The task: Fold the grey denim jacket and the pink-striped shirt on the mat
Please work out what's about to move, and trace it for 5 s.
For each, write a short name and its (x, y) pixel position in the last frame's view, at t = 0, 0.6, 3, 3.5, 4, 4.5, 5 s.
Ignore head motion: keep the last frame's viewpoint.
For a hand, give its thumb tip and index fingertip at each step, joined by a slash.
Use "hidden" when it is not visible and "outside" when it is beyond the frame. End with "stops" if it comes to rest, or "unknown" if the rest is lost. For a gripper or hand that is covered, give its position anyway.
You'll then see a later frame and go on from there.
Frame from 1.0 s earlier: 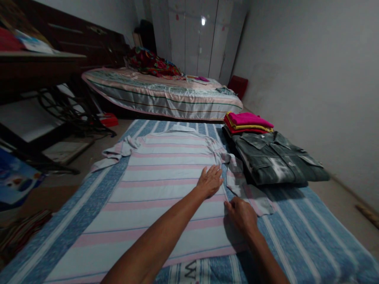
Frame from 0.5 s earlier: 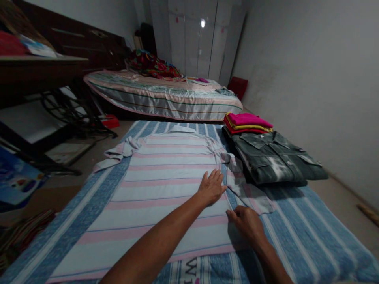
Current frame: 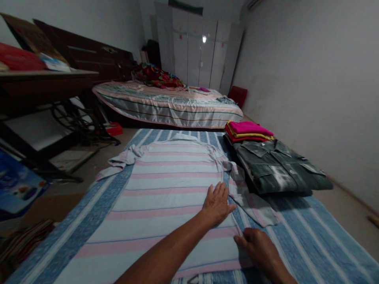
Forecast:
pink-striped shirt: (172, 190) (171, 189) hidden (162, 190) (164, 193) (165, 197) (163, 199)
right hand: (238, 236)/(244, 249) (255, 209)/(252, 210) unknown

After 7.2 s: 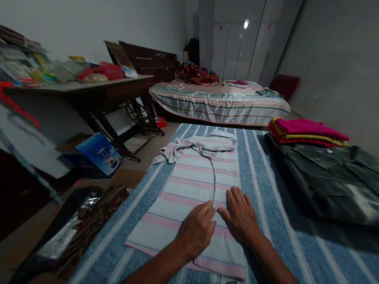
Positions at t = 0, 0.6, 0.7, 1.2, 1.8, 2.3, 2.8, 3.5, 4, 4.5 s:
left hand: (211, 221)/(217, 214) (204, 173)/(205, 173) (204, 173)/(204, 173) (202, 170)/(204, 173) (201, 168)/(203, 172) (201, 169)/(203, 172) (205, 170)/(205, 172) (204, 168)/(204, 171) (201, 166)/(202, 170) (204, 169)/(204, 171)
right hand: (221, 209)/(228, 192) (224, 212)/(226, 198) stops

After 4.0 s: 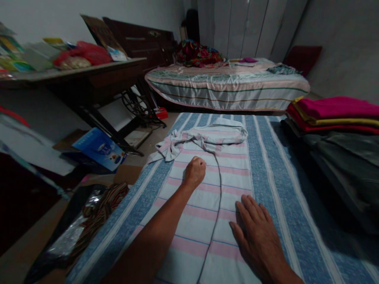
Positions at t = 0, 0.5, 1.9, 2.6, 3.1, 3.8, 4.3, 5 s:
left hand: (203, 164)/(205, 168) (207, 167)/(207, 169) (203, 164)/(205, 168) (206, 166)/(207, 170) (202, 162)/(204, 166) (146, 146)/(144, 148) (154, 157)/(158, 153) (213, 211)/(210, 191)

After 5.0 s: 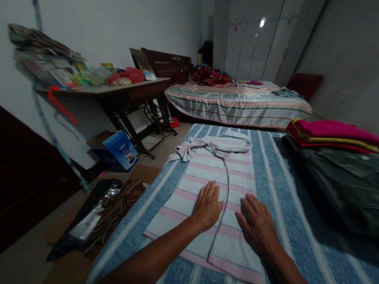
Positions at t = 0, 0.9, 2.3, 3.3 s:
left hand: (221, 202)/(219, 187) (220, 200)/(219, 187) (230, 192)/(228, 186) (246, 227)/(242, 225)
right hand: (240, 213)/(242, 200) (240, 211)/(240, 198) (242, 269)/(242, 240) (244, 274)/(245, 244)

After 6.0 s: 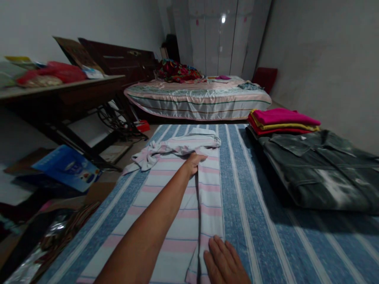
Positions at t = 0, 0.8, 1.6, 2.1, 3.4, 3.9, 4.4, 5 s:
pink-striped shirt: (182, 189) (184, 187) (183, 190) (180, 179) (184, 166) (184, 166) (186, 163) (183, 165)
left hand: (210, 159)/(209, 153) (207, 156)/(202, 154) (202, 158)/(199, 156) (197, 159)/(196, 159) (200, 141)/(200, 140) (210, 137)/(212, 137) (209, 136)/(211, 135) (208, 138)/(208, 138)

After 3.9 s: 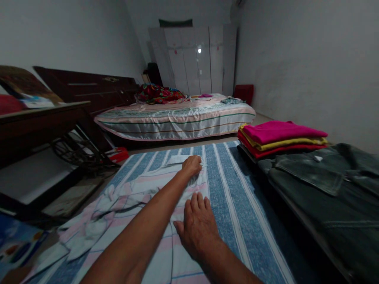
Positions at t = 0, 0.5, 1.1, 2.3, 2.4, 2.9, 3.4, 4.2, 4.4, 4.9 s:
left hand: (198, 168)/(202, 167) (197, 167)/(200, 164) (196, 170)/(196, 169) (205, 169)/(201, 167) (206, 167)/(202, 165) (207, 159)/(203, 157) (203, 160)/(201, 156) (205, 162)/(205, 156) (203, 162)/(202, 156) (202, 160)/(201, 156)

